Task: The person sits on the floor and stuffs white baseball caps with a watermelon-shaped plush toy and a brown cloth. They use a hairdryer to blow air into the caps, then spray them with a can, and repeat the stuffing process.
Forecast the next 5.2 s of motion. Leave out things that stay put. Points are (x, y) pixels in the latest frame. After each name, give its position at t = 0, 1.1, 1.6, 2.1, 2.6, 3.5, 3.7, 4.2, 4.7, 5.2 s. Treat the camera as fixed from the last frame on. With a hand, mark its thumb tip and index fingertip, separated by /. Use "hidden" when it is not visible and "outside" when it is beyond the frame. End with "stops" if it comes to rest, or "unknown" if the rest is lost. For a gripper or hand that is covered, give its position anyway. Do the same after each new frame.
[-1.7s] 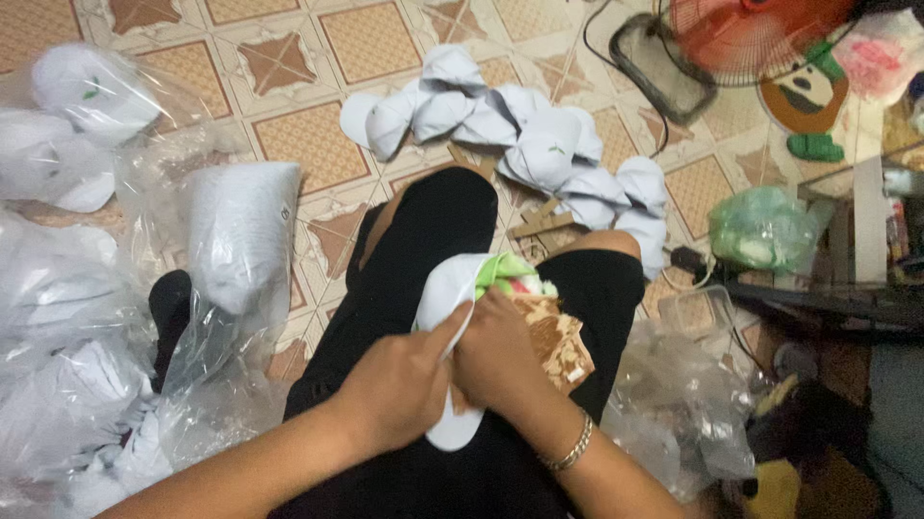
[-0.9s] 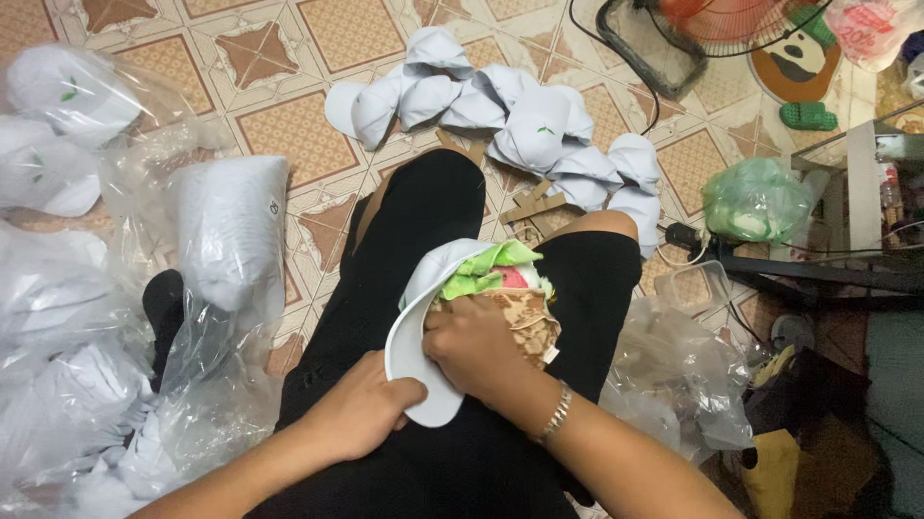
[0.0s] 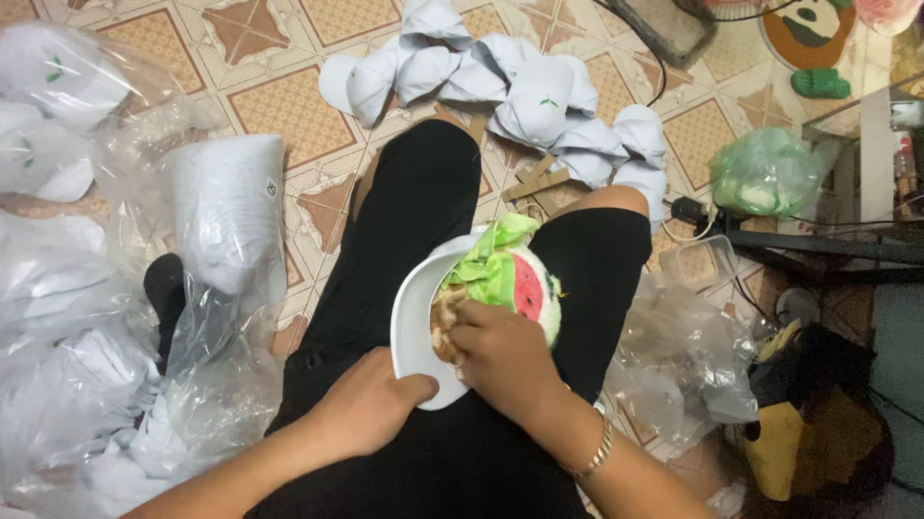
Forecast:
white baseball cap with green sprout logo: (426, 314) (450, 280) (442, 280) (426, 275) (419, 276) (410, 274) (388, 299) (406, 286) (468, 319) (519, 293)
watermelon plush toy: (530, 296) (530, 296) (530, 296) (530, 296) (500, 306) (461, 347) (449, 344) (501, 301) (379, 323) (431, 241)
brown patterned cloth: (449, 323) hidden hidden hidden (442, 278) (424, 284) (409, 290) hidden hidden hidden
light green cloth: (491, 262) (452, 223) (454, 214) (480, 249) (466, 266) (453, 279) (437, 288) hidden hidden hidden
left hand: (420, 388)/(420, 396) (467, 386)/(442, 386) (463, 376)/(425, 376) (421, 353)/(417, 371) (421, 338)/(416, 359) (416, 262)/(414, 211) (458, 244)/(440, 226) (469, 281)/(466, 278) (492, 457)/(523, 413) (399, 337)/(458, 282)
right hand: (459, 343)/(450, 335) (456, 318)/(453, 297) (478, 344)/(475, 329) (418, 327)/(421, 325) (434, 353)/(427, 336) (473, 294)/(475, 274) (450, 300)/(452, 277) (421, 324)/(419, 287) (499, 318)/(533, 229) (560, 273)/(616, 220)

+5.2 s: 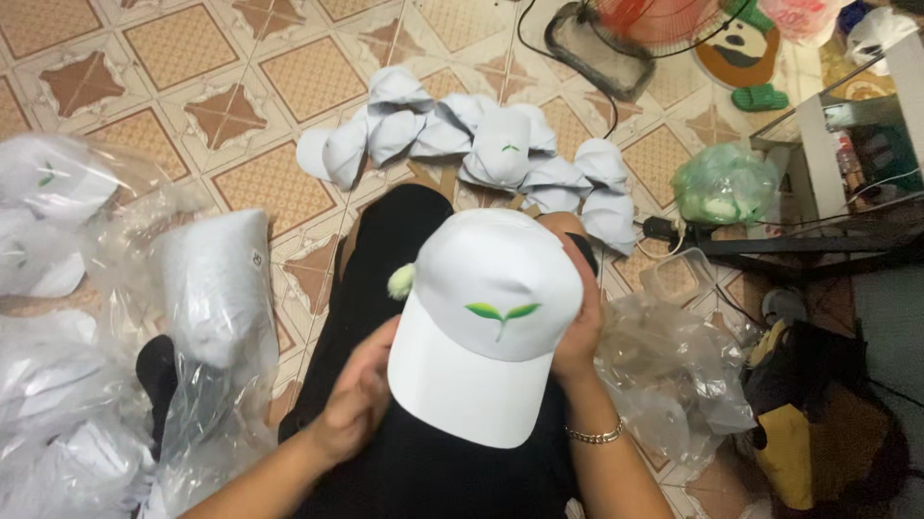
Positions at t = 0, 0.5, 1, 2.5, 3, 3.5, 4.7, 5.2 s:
white baseball cap with green sprout logo: (484, 320) (473, 338) (461, 299) (445, 298) (460, 193) (431, 128) (439, 116) (444, 125)
watermelon plush toy: (403, 283) (382, 327) (463, 384) (441, 379) (395, 168) (369, 106) (384, 100) (396, 100)
white hairdryer: hidden hidden hidden hidden hidden (463, 305) (618, 149) (555, 174)
left hand: (371, 376)/(428, 318) (406, 400)/(455, 318) (429, 346)/(399, 297) (404, 320)/(413, 307) (382, 234)/(424, 201) (419, 172)/(427, 146) (383, 152)/(413, 115) (395, 158)/(429, 121)
right hand: (522, 296)/(564, 241) (513, 322)/(498, 304) (490, 356)/(493, 302) (476, 345)/(495, 282) (500, 213)/(551, 137) (468, 337)/(473, 323) (578, 184)/(584, 188) (530, 213)/(543, 205)

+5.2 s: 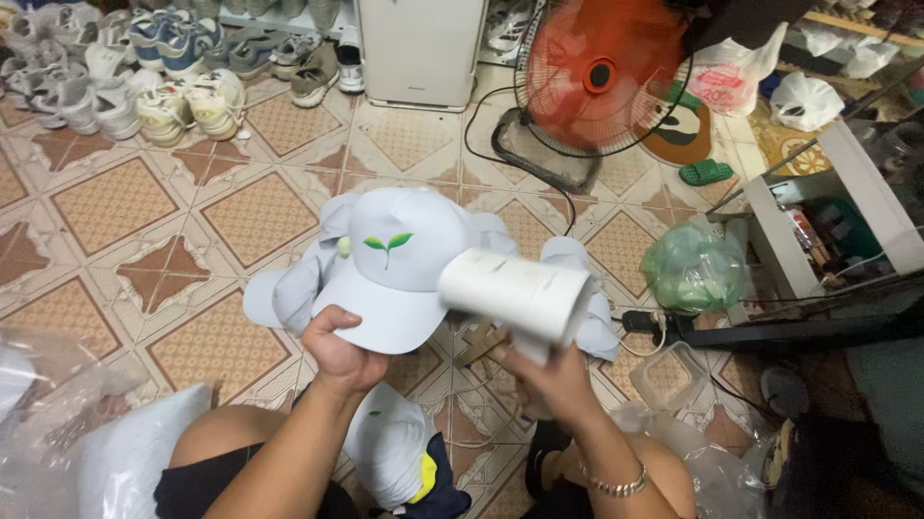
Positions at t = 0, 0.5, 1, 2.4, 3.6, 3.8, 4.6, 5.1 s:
white baseball cap with green sprout logo: (397, 267) (392, 275) (393, 280) (389, 272) (401, 285) (410, 288) (401, 300) (407, 304)
watermelon plush toy: (344, 247) (323, 258) (326, 256) (319, 258) (343, 247) (350, 247) (346, 255) (356, 253)
white hairdryer: (520, 300) (491, 297) (517, 274) (508, 287) (521, 296) (543, 274) (518, 288) (536, 280)
left hand: (348, 314)/(381, 262) (378, 324)/(393, 297) (384, 329)/(399, 302) (376, 325)/(385, 298) (379, 341)/(394, 341) (384, 344)/(394, 349) (385, 355)/(383, 364) (366, 345)/(378, 341)
right hand: (501, 347)/(513, 332) (472, 347)/(484, 339) (484, 332)/(496, 327) (474, 346)/(482, 346) (512, 345)/(521, 326) (512, 334)/(524, 324) (511, 341)/(526, 314) (524, 340)/(534, 317)

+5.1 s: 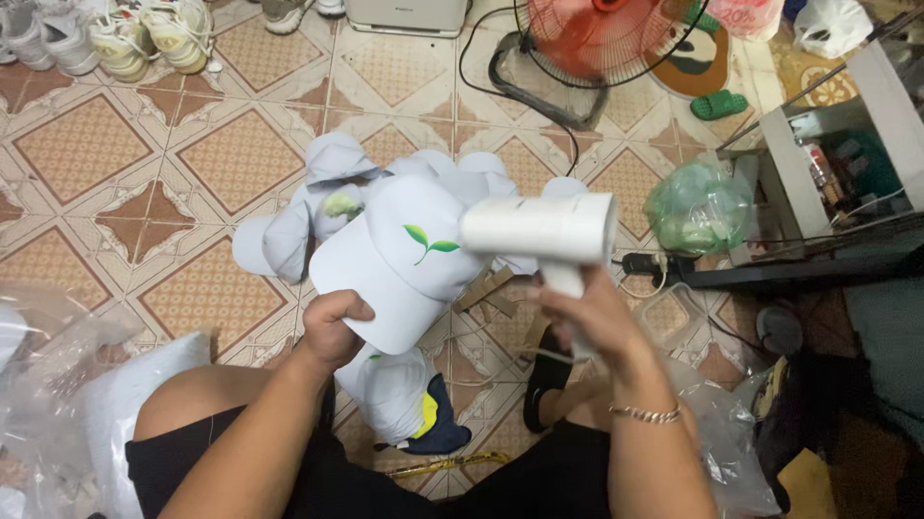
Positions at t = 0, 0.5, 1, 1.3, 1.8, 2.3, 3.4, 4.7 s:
white baseball cap with green sprout logo: (401, 259) (394, 253) (385, 247) (380, 247) (382, 239) (398, 236) (399, 249) (391, 243)
watermelon plush toy: (342, 205) (340, 201) (320, 227) (310, 226) (306, 214) (343, 179) (339, 229) (330, 224)
white hairdryer: (543, 232) (541, 229) (520, 256) (500, 267) (511, 248) (571, 226) (504, 270) (506, 266)
left hand: (360, 304)/(372, 300) (347, 306)/(373, 266) (343, 298)/(373, 236) (351, 297)/(374, 243) (382, 298)/(398, 296) (373, 306)/(388, 263) (391, 316)/(401, 238) (390, 311)/(386, 230)
right hand: (530, 298)/(540, 272) (538, 297)/(549, 274) (513, 308)/(517, 273) (499, 315)/(504, 277) (485, 307)/(502, 286) (532, 275)/(542, 266) (497, 310)/(511, 281) (498, 310)/(511, 292)

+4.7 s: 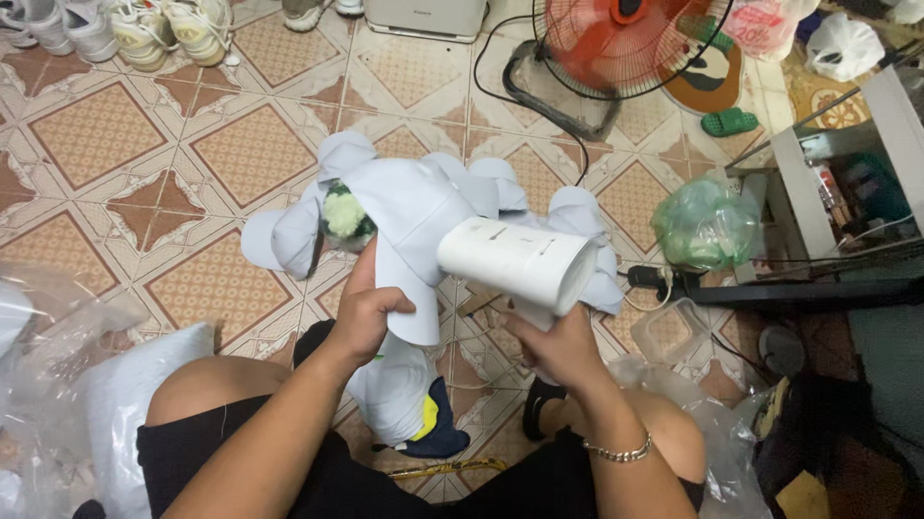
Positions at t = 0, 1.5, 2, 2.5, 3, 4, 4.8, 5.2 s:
white baseball cap with green sprout logo: (407, 238) (418, 234) (404, 237) (411, 241) (404, 228) (409, 234) (467, 232) (482, 251)
watermelon plush toy: (348, 216) (355, 212) (351, 228) (353, 228) (339, 216) (352, 224) (396, 208) (416, 216)
white hairdryer: (520, 265) (553, 206) (503, 247) (534, 219) (519, 246) (520, 237) (633, 213) (607, 227)
left hand: (404, 304)/(402, 224) (402, 312)/(408, 232) (416, 306)/(412, 226) (419, 305)/(412, 228) (409, 302)/(396, 223) (417, 306)/(409, 230) (439, 329)/(447, 267) (427, 277)/(413, 241)
right hand: (511, 309)/(524, 291) (530, 278)/(542, 261) (506, 288)/(512, 263) (507, 286)/(522, 273) (511, 295)/(523, 272) (499, 299)/(508, 280) (576, 249)/(575, 254) (558, 262)/(550, 259)

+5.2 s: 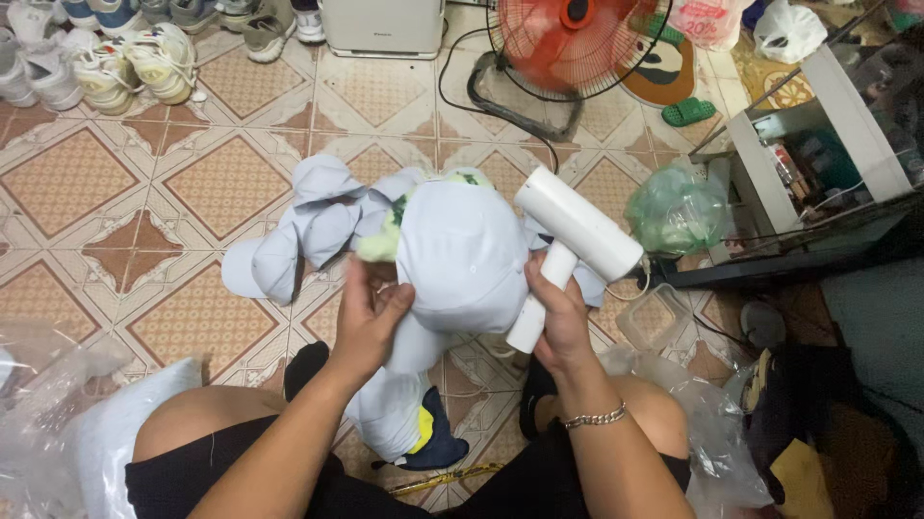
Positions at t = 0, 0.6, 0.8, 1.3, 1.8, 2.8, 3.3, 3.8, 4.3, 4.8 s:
white baseball cap with green sprout logo: (459, 259) (451, 277) (432, 264) (404, 255) (394, 246) (397, 248) (407, 257) stops
watermelon plush toy: (393, 231) (431, 217) (395, 212) (362, 220) (357, 217) (364, 213) (373, 209) stops
white hairdryer: (576, 228) (555, 234) (572, 221) (502, 246) (478, 278) (478, 278) (509, 253) (499, 257) (493, 262) (515, 242)
left hand: (407, 289)/(392, 255) (399, 278)/(400, 284) (387, 265)/(391, 273) (375, 259)/(381, 271) (370, 260)/(377, 271) (368, 259)/(373, 265) (366, 254)/(368, 266) stops
right hand: (533, 265)/(526, 262) (514, 284)/(520, 272) (533, 265)/(539, 256) (482, 294)/(488, 294) (477, 313)/(489, 296) (477, 307)/(486, 283) (492, 298)/(501, 296) (486, 301)/(499, 294) (491, 297)/(503, 280) (495, 292)/(509, 285)

